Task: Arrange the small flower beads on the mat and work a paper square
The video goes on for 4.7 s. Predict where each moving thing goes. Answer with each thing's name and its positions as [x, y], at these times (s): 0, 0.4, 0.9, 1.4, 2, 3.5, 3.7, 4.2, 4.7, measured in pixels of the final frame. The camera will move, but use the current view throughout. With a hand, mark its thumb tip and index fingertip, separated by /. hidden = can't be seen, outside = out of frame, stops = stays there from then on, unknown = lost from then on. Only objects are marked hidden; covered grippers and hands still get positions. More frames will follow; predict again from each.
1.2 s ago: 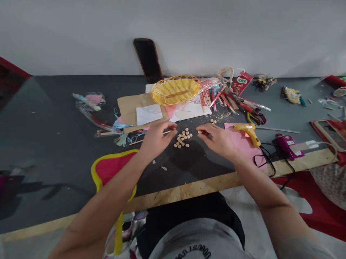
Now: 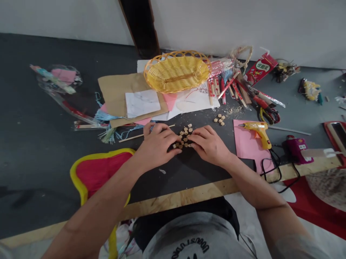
left hand: [181, 150]/[180, 141] [177, 149]/[177, 144] [176, 144]/[181, 138] [175, 141]/[176, 138] [203, 126]/[205, 126] [177, 134]/[183, 134] [176, 133]/[183, 134] [184, 140]/[186, 140] [173, 134]/[185, 134]
right hand: [194, 142]/[188, 141] [193, 143]/[192, 141] [196, 138]/[191, 137] [192, 141]/[190, 141] [229, 116]/[226, 117] [190, 136]/[187, 136] [191, 133]/[188, 134] [212, 125]/[205, 125] [195, 127]/[191, 130]

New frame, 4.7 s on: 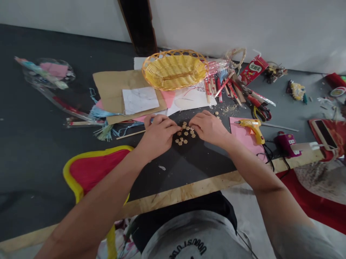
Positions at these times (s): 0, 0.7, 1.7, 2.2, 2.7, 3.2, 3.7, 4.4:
left hand: [172, 131]/[184, 131] [171, 130]/[181, 127] [181, 133]/[182, 134] [178, 134]/[179, 128] [181, 141]/[183, 130] [177, 138]/[179, 126] [179, 130]/[181, 127] [184, 133]/[180, 127]
right hand: [193, 124]/[189, 127] [187, 125]/[183, 126] [194, 129]/[186, 125] [190, 129]/[186, 130] [197, 141]/[191, 140] [201, 129]/[191, 125] [211, 127]/[208, 128] [228, 118]/[216, 112]

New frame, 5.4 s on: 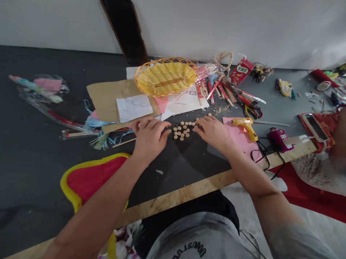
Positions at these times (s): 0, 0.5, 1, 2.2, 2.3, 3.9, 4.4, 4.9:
white paper square: [135, 108] [135, 108] [139, 107] [194, 163] [196, 160] [199, 171] [194, 160] [191, 160]
left hand: [170, 130]/[170, 127] [173, 130]/[164, 140] [133, 109]/[122, 115] [172, 155]/[179, 140] [173, 160]/[180, 147] unknown
right hand: [195, 128]/[197, 127] [201, 116]/[197, 118] [193, 123]/[186, 112] [200, 154]/[193, 145] [202, 153]/[197, 144] [179, 160]/[170, 137] [200, 144]/[194, 141] [191, 133]/[191, 135]

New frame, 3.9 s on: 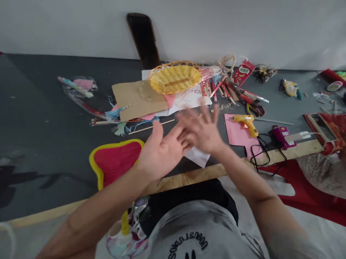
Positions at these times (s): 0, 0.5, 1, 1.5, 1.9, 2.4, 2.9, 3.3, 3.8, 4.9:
white paper square: [198, 154] [195, 147] [192, 149] [191, 149] [189, 147] [187, 148] [187, 148] [188, 148] [188, 148] [188, 151]
small wooden flower bead: hidden hidden [192, 127] [186, 142] [186, 144] [185, 144] [185, 144] [185, 144] [185, 144] [186, 140]
right hand: [181, 144]/[175, 125] [201, 135]/[195, 132] [194, 126]/[194, 128] [187, 141]/[187, 143] [187, 143]/[187, 145] [189, 143]/[186, 145] [187, 143]/[186, 145] [188, 143]/[186, 145] [189, 143]/[186, 145] [188, 139]/[187, 140]

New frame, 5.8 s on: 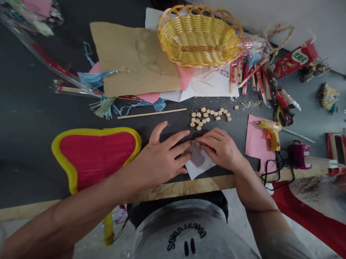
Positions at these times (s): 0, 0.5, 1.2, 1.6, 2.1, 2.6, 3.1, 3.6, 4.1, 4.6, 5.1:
small wooden flower bead: [197, 144] [197, 143] [198, 143] [204, 133] [207, 121] hidden hidden hidden hidden hidden hidden
small wooden flower bead: [236, 107] [236, 107] [236, 107] [236, 107] [236, 107] [236, 107] [235, 106] [198, 141] stops
left hand: [188, 167]/[189, 157] [186, 167]/[189, 156] [186, 165]/[189, 157] [186, 162]/[188, 156] [186, 162]/[189, 156] [186, 162]/[191, 156] [187, 164]/[191, 155] [188, 169]/[190, 156] [189, 168]/[190, 155] [189, 168]/[190, 156] [186, 153]/[191, 149]
right hand: [201, 144]/[195, 141] [197, 145]/[197, 144] [199, 143]/[197, 143] [206, 135]/[204, 136] [210, 125]/[204, 123] [228, 110]/[222, 108] [236, 111]/[232, 110] [200, 141]/[197, 140] [199, 141]/[196, 140] stops

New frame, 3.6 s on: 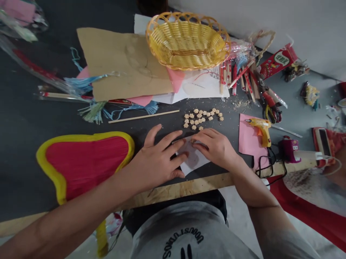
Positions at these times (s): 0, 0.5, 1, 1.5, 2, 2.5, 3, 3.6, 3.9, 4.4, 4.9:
small wooden flower bead: [194, 127] [194, 127] [194, 127] [194, 127] [194, 127] [194, 127] [197, 139] [194, 138] stops
left hand: [184, 170]/[185, 157] [185, 169]/[185, 156] [185, 169]/[185, 156] [181, 154]/[186, 149] [181, 148]/[185, 145] [183, 148]/[187, 145] stops
right hand: [194, 142]/[191, 141] [194, 142]/[190, 140] [192, 140]/[192, 142] [193, 139]/[192, 142] [194, 138]/[192, 141] [198, 129]/[197, 129] [198, 138]/[197, 139] [196, 138]/[194, 139] stops

